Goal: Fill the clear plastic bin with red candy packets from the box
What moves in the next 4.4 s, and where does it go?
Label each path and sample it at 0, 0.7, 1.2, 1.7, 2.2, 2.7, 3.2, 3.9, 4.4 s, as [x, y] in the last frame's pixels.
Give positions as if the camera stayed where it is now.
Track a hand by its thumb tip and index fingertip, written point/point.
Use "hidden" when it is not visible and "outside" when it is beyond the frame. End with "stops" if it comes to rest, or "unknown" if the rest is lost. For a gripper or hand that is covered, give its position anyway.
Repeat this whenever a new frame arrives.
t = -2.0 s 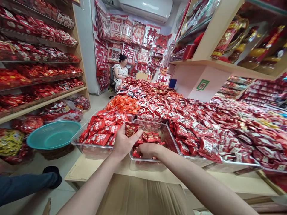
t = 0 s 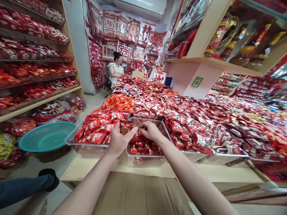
red and gold candy packet bunch: [126, 128] [126, 128] [124, 128] [121, 125] [123, 126] [123, 126] [125, 125] [127, 125] [129, 127]
small red candy packet: hidden hidden hidden hidden hidden hidden hidden [144, 130] [148, 125]
left hand: [136, 128]/[133, 124] [136, 128]/[132, 126] [134, 127]/[130, 126] [131, 124]/[129, 120] [134, 125]/[130, 122] [134, 125]/[130, 124] [135, 126]/[132, 125] [136, 126]/[134, 123] [139, 129]/[135, 126]
right hand: [140, 133]/[139, 132] [133, 151]/[132, 154] [134, 151]/[133, 152] [146, 127]/[142, 123] [144, 124]/[144, 122] [135, 136]/[135, 138] [146, 142]/[144, 144] [147, 127]/[147, 128] [151, 122]/[151, 123]

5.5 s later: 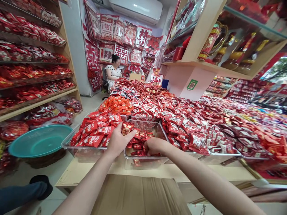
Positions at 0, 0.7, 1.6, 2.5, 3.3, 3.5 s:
right hand: [149, 151]/[147, 151] [149, 149]/[151, 146] [139, 132]/[141, 134] [153, 132]/[151, 133] [158, 143]/[154, 142] [149, 130]/[148, 125]

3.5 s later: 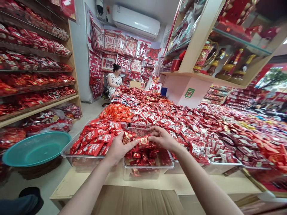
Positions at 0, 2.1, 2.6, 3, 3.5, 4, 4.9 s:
small red candy packet: hidden hidden [142, 144] [144, 141] [146, 139] hidden hidden
right hand: [149, 138]/[148, 133] [154, 164]/[152, 163] [146, 142]/[147, 149] [143, 142]/[141, 139] [148, 137]/[148, 134] [143, 165]/[141, 161] [147, 145]/[147, 142]

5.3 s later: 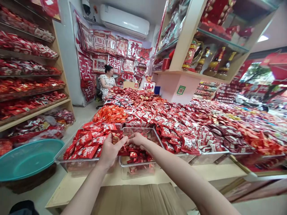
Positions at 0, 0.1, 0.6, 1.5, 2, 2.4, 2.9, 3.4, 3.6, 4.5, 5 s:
right hand: [128, 141]/[129, 143] [127, 142]/[129, 142] [148, 159]/[146, 160] [133, 140]/[134, 134] [139, 140]/[132, 138] [139, 138]/[133, 134] [138, 135]/[136, 136] [137, 134]/[136, 135] [141, 141]/[140, 142] [134, 166]/[134, 167] [131, 169]/[130, 169]

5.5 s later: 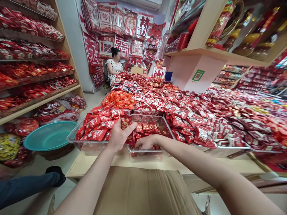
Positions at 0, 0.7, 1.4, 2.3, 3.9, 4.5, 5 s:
right hand: [140, 158]/[136, 156] [140, 147]/[136, 149] [139, 144]/[135, 140] [143, 149]/[143, 150] [140, 145]/[139, 145] [136, 151]/[134, 149] [133, 148]/[132, 148]

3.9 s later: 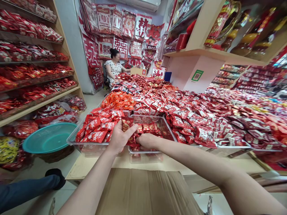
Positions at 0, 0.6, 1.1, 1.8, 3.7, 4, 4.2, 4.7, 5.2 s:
right hand: [141, 146]/[140, 146] [137, 152]/[135, 150] [134, 149]/[132, 149] [146, 149]/[145, 151] [136, 151]/[139, 149] [139, 155]/[137, 148] [137, 155]/[134, 148] [136, 149]/[135, 144] [134, 149]/[134, 142]

